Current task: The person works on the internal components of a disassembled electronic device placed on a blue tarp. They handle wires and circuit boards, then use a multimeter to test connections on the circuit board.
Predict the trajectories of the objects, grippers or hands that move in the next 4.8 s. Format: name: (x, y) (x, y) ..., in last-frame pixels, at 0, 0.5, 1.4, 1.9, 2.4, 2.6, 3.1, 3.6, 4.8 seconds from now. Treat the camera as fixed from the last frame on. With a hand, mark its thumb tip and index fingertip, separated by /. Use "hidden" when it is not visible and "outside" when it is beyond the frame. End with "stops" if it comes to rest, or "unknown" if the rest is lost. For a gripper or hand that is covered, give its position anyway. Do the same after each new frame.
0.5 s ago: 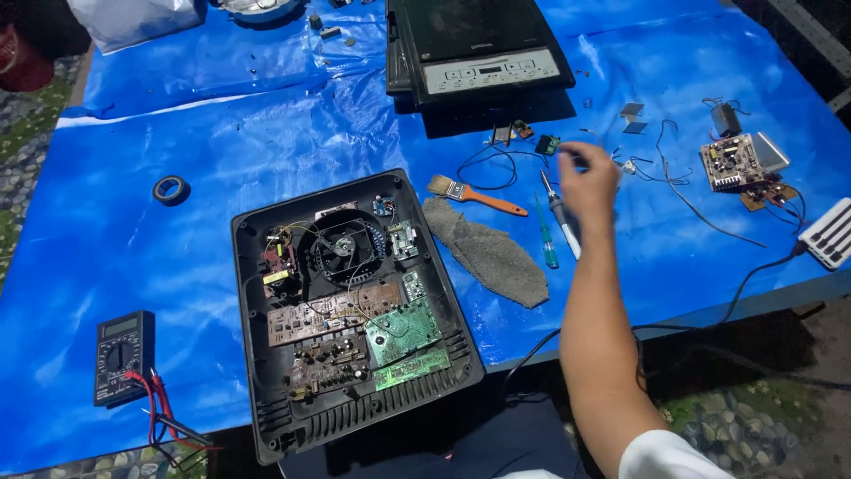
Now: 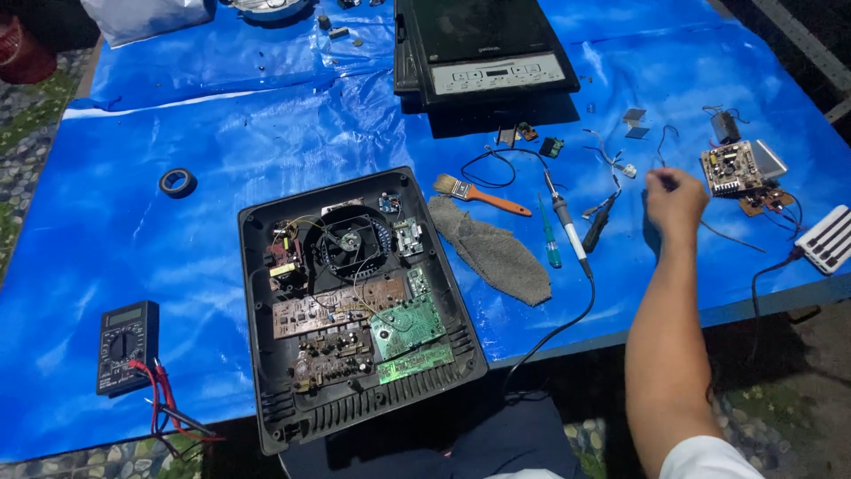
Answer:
short thin black wire: (658, 177) (599, 175) (374, 396) (364, 404) (345, 435) (356, 440) (359, 453) hidden hidden
right hand: (651, 179)/(656, 175) (614, 194)/(608, 185) (435, 355)/(425, 348) (435, 354)/(426, 352) (408, 411)/(399, 404) (406, 426)/(394, 407) (393, 442)/(378, 420) (406, 446)/(390, 434) outside/(417, 470)

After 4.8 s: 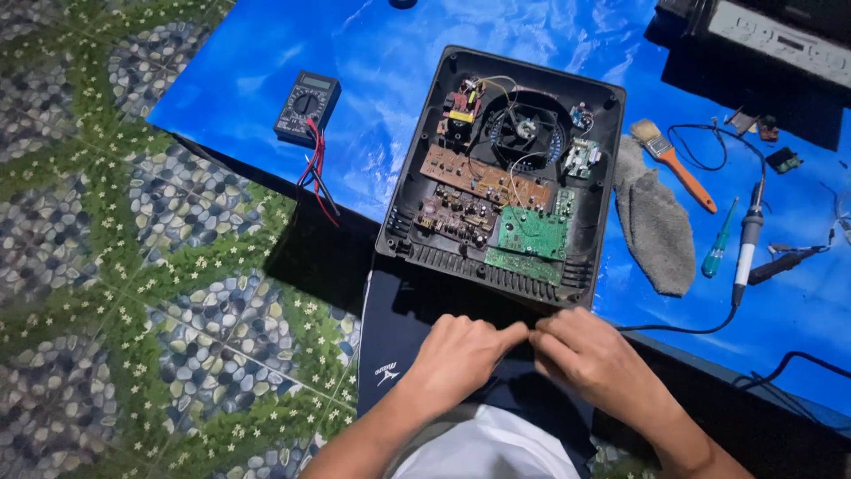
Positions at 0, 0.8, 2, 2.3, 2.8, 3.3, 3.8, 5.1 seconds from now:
short thin black wire: hidden hidden (588, 287) (580, 243) (672, 8) hidden hidden hidden
left hand: (501, 346)/(505, 337) (537, 397)/(546, 398) (534, 325)/(537, 338) (524, 299)/(529, 311) (441, 246)/(448, 238) (390, 193)/(381, 183) (374, 205)/(373, 201) (362, 205)/(361, 207)
right hand: (539, 359)/(534, 338) (635, 382)/(577, 395) (633, 261)/(643, 251) (660, 184)/(658, 172) (682, 8)/outside (569, 79)/(565, 64) (554, 90)/(548, 78) (551, 92)/(547, 79)

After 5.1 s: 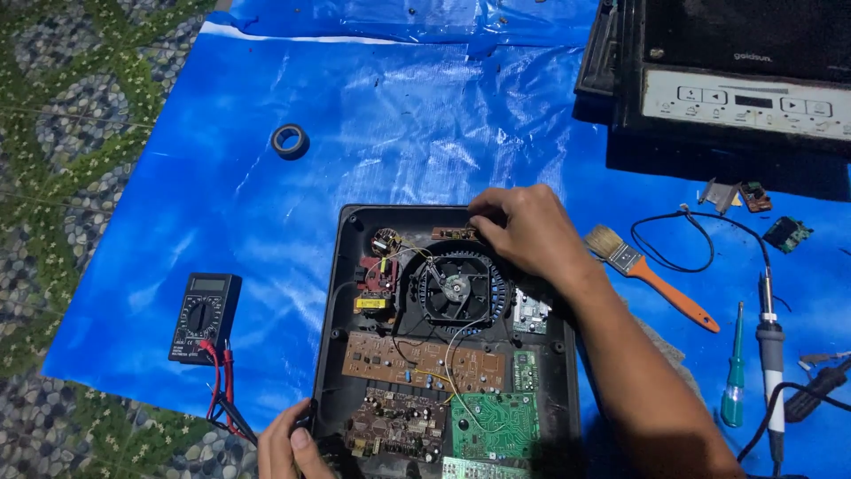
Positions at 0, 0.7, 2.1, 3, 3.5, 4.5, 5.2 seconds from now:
right hand: (481, 223)/(473, 206) (477, 226)/(469, 210) (482, 234)/(477, 221) (494, 226)/(489, 215) (494, 227)/(490, 214) (480, 233)/(477, 224) (472, 232)/(469, 224)

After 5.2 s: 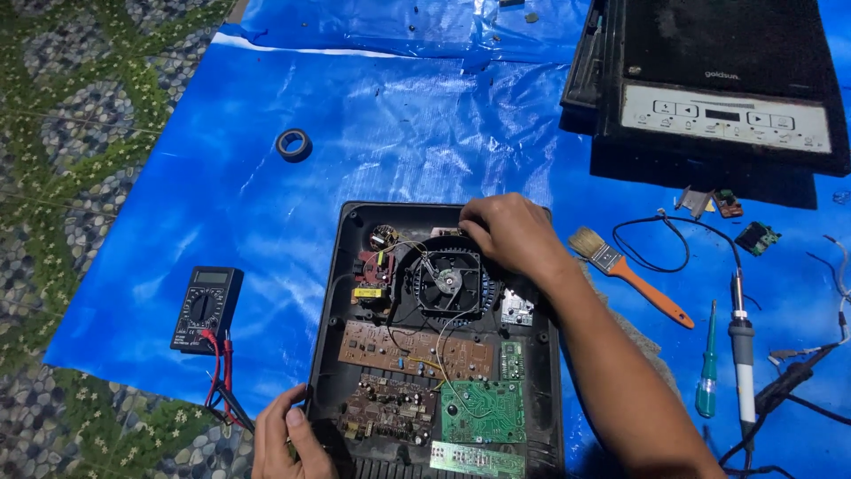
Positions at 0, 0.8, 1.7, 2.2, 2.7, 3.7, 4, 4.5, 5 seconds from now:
short thin black wire: (497, 205) (463, 221) hidden hidden hidden (483, 220) (483, 222) (485, 218) (490, 214)
right hand: (470, 227)/(467, 220) (469, 222)/(467, 220) (462, 231)/(459, 216) (476, 230)/(463, 214) (482, 233)/(460, 218) (515, 236)/(523, 232) (520, 250)/(526, 240) (519, 240)/(523, 240) (525, 236)/(522, 231)

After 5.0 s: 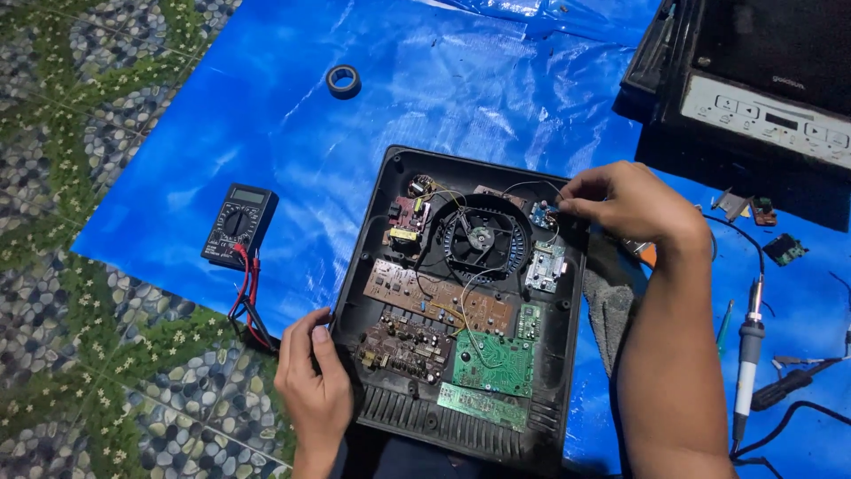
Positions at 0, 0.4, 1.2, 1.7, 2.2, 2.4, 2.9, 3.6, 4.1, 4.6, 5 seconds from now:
short thin black wire: (535, 182) (534, 177) (529, 178) (528, 177) (525, 182) (524, 178) (516, 172) (507, 177) stops
right hand: (567, 209)/(563, 205) (568, 192)/(564, 178) (569, 184)/(564, 173) (559, 177)/(559, 179) (553, 206)/(551, 201) (554, 198)/(551, 197) (545, 177)/(542, 176) (524, 170)/(516, 162) stops

